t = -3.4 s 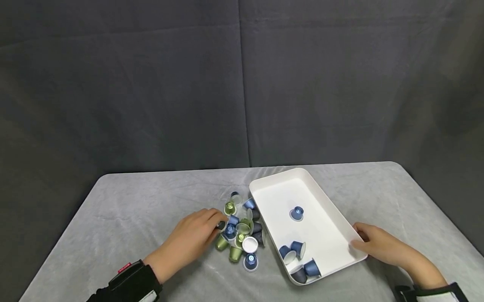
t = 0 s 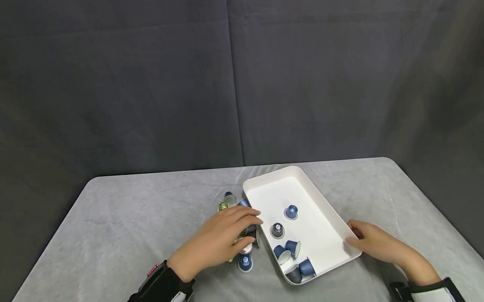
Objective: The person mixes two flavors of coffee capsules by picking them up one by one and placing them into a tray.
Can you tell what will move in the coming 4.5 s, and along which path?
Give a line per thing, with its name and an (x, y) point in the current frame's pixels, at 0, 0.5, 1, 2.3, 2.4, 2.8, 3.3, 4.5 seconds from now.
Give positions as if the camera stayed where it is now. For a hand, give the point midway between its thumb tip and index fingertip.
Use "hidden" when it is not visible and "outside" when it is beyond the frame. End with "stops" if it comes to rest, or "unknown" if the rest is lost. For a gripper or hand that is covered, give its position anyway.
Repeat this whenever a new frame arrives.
green coffee capsule: hidden (216, 244) (216, 244) (214, 246) (214, 244) (215, 234) (226, 224) (263, 215)
left hand: (258, 227) (234, 236) (223, 237) (219, 241) (220, 239) (221, 230) (234, 222) (269, 213)

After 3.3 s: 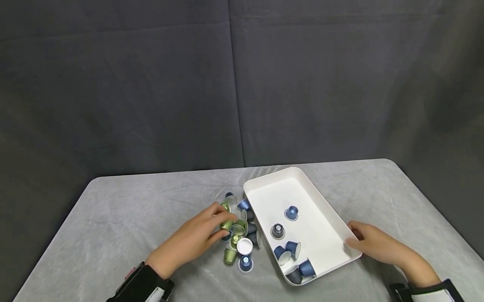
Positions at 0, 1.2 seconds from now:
green coffee capsule: (226, 225) (264, 215)
left hand: (234, 222) (269, 213)

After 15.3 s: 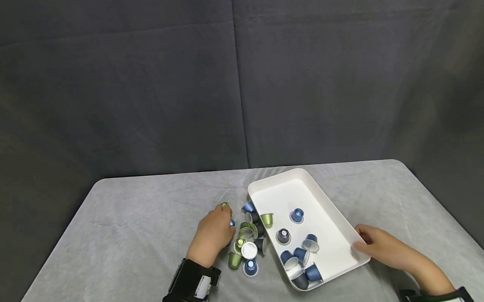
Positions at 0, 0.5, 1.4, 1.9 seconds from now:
blue coffee capsule: (231, 223) (232, 213) (251, 206) (274, 216)
left hand: (233, 217) (234, 207) (251, 204) (273, 212)

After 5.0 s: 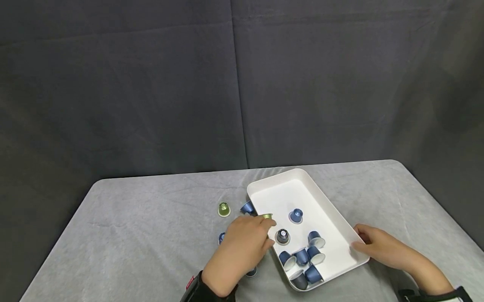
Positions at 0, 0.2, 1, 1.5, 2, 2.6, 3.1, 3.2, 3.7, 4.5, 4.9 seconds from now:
blue coffee capsule: (222, 238) (222, 238) (222, 238) (225, 240) (227, 237) (224, 229) (229, 217) (231, 215) (237, 207) (270, 222) (285, 241)
left hand: (272, 229) (259, 224) (228, 222) (230, 231) (228, 232) (226, 227) (231, 216) (233, 213) (240, 204) (270, 217) (283, 236)

